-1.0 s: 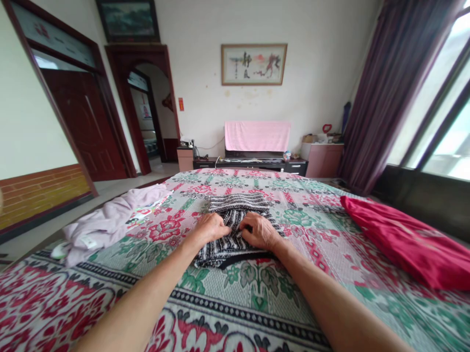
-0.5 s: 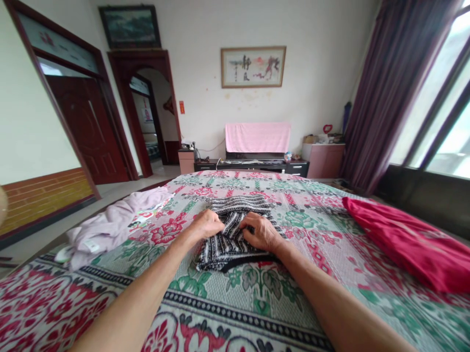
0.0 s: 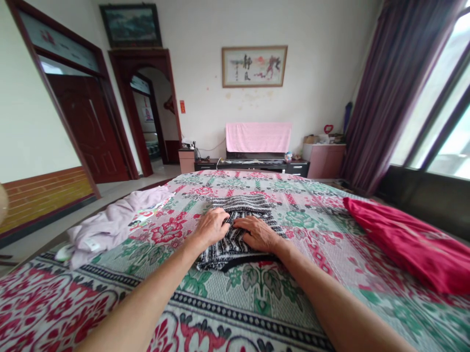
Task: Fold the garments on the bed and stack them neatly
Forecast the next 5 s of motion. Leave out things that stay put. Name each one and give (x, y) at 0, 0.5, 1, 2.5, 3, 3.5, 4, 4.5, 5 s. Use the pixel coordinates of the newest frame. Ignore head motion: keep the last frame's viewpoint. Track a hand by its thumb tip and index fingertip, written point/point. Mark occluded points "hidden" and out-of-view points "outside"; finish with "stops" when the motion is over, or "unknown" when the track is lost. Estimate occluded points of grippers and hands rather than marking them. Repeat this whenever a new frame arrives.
black and white striped sweater: (235, 235) (244, 233) (242, 233) (241, 198) (240, 204) (239, 208) (238, 236) stops
left hand: (226, 225)/(228, 223) (225, 230)/(228, 226) (210, 212)/(207, 211) (216, 202)/(216, 207) (215, 203)/(208, 201) (214, 213)/(208, 197) (199, 221)/(201, 220) (214, 231)/(209, 221) (207, 235)/(201, 231)
right hand: (247, 235)/(232, 229) (275, 221)/(263, 220) unknown

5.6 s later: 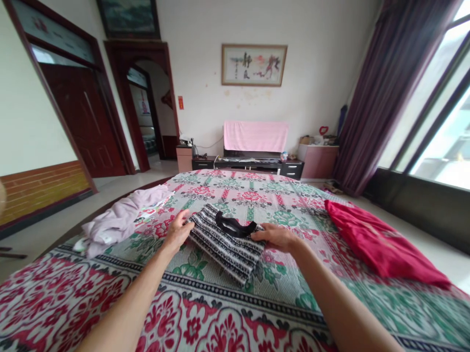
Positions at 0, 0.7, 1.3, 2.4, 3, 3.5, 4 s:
black and white striped sweater: (225, 242) (228, 250) (230, 251) (239, 248) (289, 246) (350, 245) (381, 237)
right hand: (252, 238)/(250, 238) (245, 243)/(241, 242) (243, 228)/(240, 238) (234, 235)/(241, 239) (284, 235)/(284, 227) (341, 234)/(340, 228) (385, 231)/(384, 218)

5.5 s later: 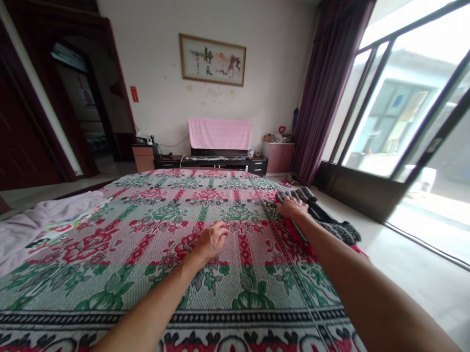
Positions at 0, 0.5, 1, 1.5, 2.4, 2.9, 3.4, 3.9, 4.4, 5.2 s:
black and white striped sweater: (319, 215) (301, 217) stops
light pink shirt: (37, 223) (37, 223) (37, 223) hidden outside outside (11, 297) (103, 255) (91, 286) (52, 294)
left hand: (223, 234)/(231, 235) (215, 234)/(219, 236) (114, 249)/(120, 245) (39, 245)/(38, 230) outside (116, 241)/(125, 222) (94, 246)/(96, 230) (112, 261)/(120, 262) (123, 261)/(115, 276) (118, 246)/(127, 244)
right hand: (280, 202)/(287, 200) (241, 230)/(238, 228) (238, 231)/(237, 225) (232, 230)/(230, 225) (232, 230)/(229, 226) (215, 234)/(211, 230) (166, 245)/(172, 236) (203, 229)/(193, 215) (195, 230)/(187, 224) (138, 285)/(138, 294)

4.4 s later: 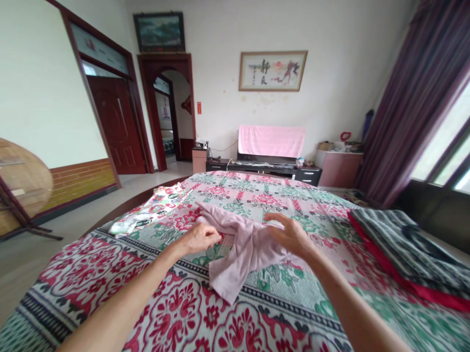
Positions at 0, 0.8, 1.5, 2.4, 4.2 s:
left hand: (220, 239)/(214, 248) (211, 227)/(215, 227) (207, 238)/(212, 239) (220, 236)/(222, 237) (201, 223)/(206, 221)
right hand: (273, 229)/(264, 222) (236, 260)/(235, 267) (236, 263)/(232, 262) (234, 265)/(228, 261) (242, 269)/(229, 269)

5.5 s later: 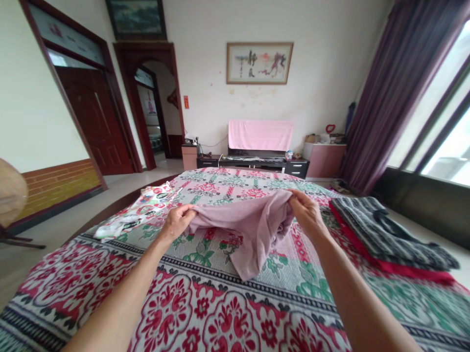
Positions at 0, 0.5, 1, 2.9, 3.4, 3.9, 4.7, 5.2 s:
light pink shirt: (246, 225) (254, 229) (252, 230) (233, 230) (236, 229) (232, 232) (243, 196) (238, 195)
left hand: (194, 211)/(199, 210) (195, 218)/(196, 219) (192, 224)/(193, 215) (187, 217)/(178, 227) (189, 219)/(186, 225) (181, 236)/(185, 232) (192, 161)/(191, 160) (186, 158)/(186, 157)
right hand: (289, 196)/(283, 192) (312, 209)/(312, 211) unknown

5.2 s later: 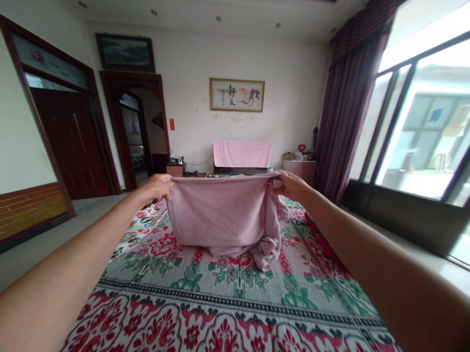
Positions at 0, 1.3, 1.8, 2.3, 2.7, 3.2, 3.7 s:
light pink shirt: (224, 215) (228, 171) (226, 242) (225, 244) (236, 237) (240, 238) (242, 237)
left hand: (175, 183)/(174, 182) (118, 114)/(114, 94) (156, 165)/(154, 156) (169, 190)/(171, 180) (185, 216)/(187, 209) (184, 258)/(189, 249) (172, 235)/(176, 233)
right hand: (276, 176)/(273, 172) (307, 119)/(304, 90) (271, 170)/(266, 154) (272, 200)/(270, 182) (266, 212)/(263, 199) (264, 270)/(252, 252) (274, 291)/(260, 269)

